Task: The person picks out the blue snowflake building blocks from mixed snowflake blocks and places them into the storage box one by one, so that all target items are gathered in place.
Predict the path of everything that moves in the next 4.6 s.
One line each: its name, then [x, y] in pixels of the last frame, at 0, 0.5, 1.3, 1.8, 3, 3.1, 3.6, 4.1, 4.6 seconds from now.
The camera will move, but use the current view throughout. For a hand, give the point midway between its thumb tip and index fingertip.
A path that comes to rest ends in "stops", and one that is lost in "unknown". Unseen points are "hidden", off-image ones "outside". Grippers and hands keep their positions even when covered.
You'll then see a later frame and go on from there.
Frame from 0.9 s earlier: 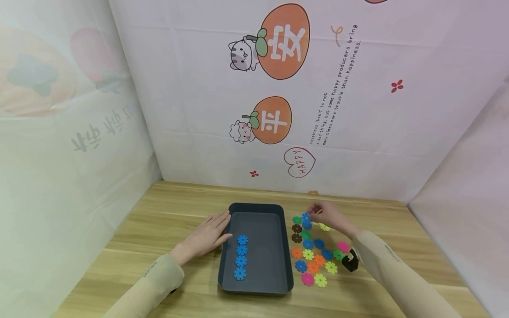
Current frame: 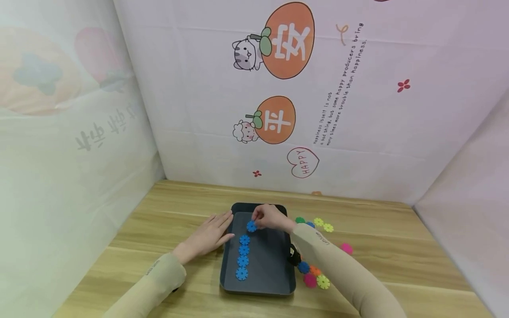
right hand: [260, 222] [255, 224] [253, 226] [254, 226] [320, 231] [324, 235] [330, 245] stops

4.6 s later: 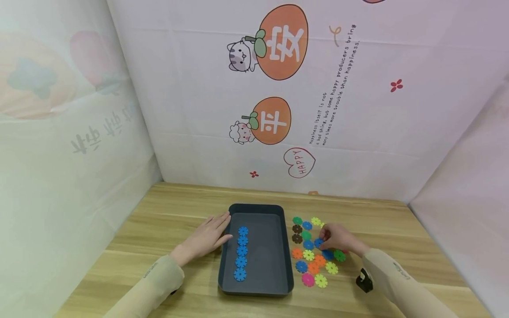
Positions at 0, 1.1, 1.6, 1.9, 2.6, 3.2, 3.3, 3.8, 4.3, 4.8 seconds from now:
blue snowflake block: [318, 242] [309, 240] [292, 244] [280, 252] [263, 269] [261, 273] stops
right hand: [326, 245] [317, 237] [300, 241] [288, 249] [270, 265] [269, 267] [269, 268] [270, 265] [298, 245] [328, 250]

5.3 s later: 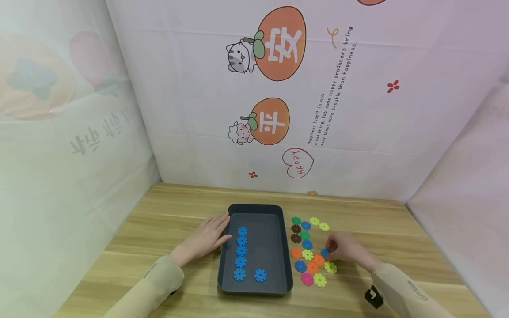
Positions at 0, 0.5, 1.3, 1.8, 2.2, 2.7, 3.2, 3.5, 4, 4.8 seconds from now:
blue snowflake block: [325, 253] [325, 253] [323, 249] [305, 242] [288, 246] [269, 255] [264, 260] [262, 262] stops
right hand: [332, 255] [331, 255] [330, 246] [313, 242] [295, 242] [276, 251] [271, 257] stops

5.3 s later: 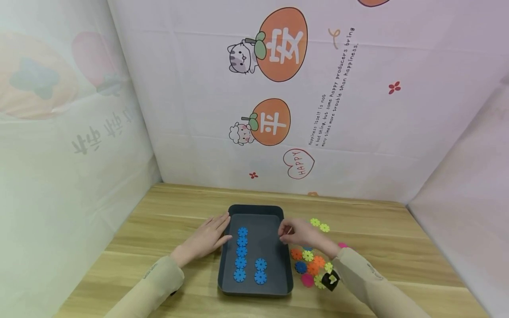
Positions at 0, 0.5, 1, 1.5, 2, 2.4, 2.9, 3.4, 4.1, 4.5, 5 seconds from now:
blue snowflake block: [308, 246] [308, 246] [308, 246] [306, 244] [306, 244] [306, 243] [297, 235] [275, 239] [264, 251] stops
right hand: [286, 239] [315, 238] [317, 248] [314, 246] [314, 247] [315, 243] [305, 233] [283, 236] [271, 247] stops

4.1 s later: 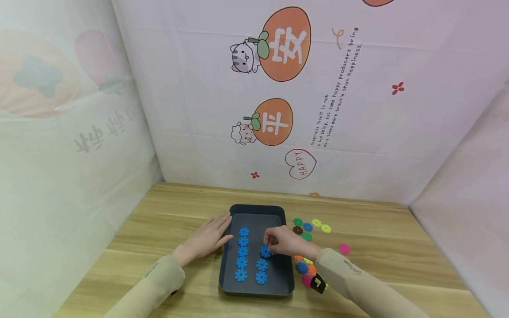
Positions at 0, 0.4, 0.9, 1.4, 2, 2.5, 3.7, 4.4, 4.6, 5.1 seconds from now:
blue snowflake block: [308, 227] [308, 227] [308, 227] [308, 227] [308, 227] [308, 227] [307, 226] [296, 220] [289, 220] [274, 230]
right hand: [273, 247] [273, 249] [271, 248] [270, 246] [297, 221] [312, 225] [314, 228] [304, 219] [297, 218] [281, 227]

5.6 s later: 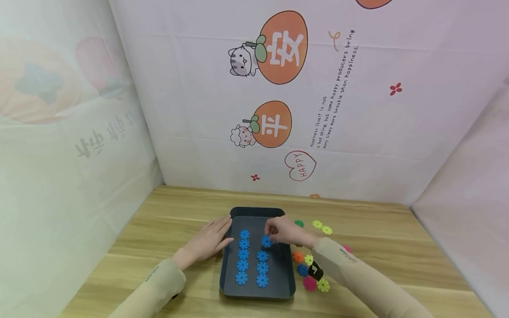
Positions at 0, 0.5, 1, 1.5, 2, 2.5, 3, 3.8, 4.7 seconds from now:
right hand: [274, 238] [273, 240] [272, 240] [271, 240] [269, 238] [280, 231] [302, 248] [308, 272] [309, 264]

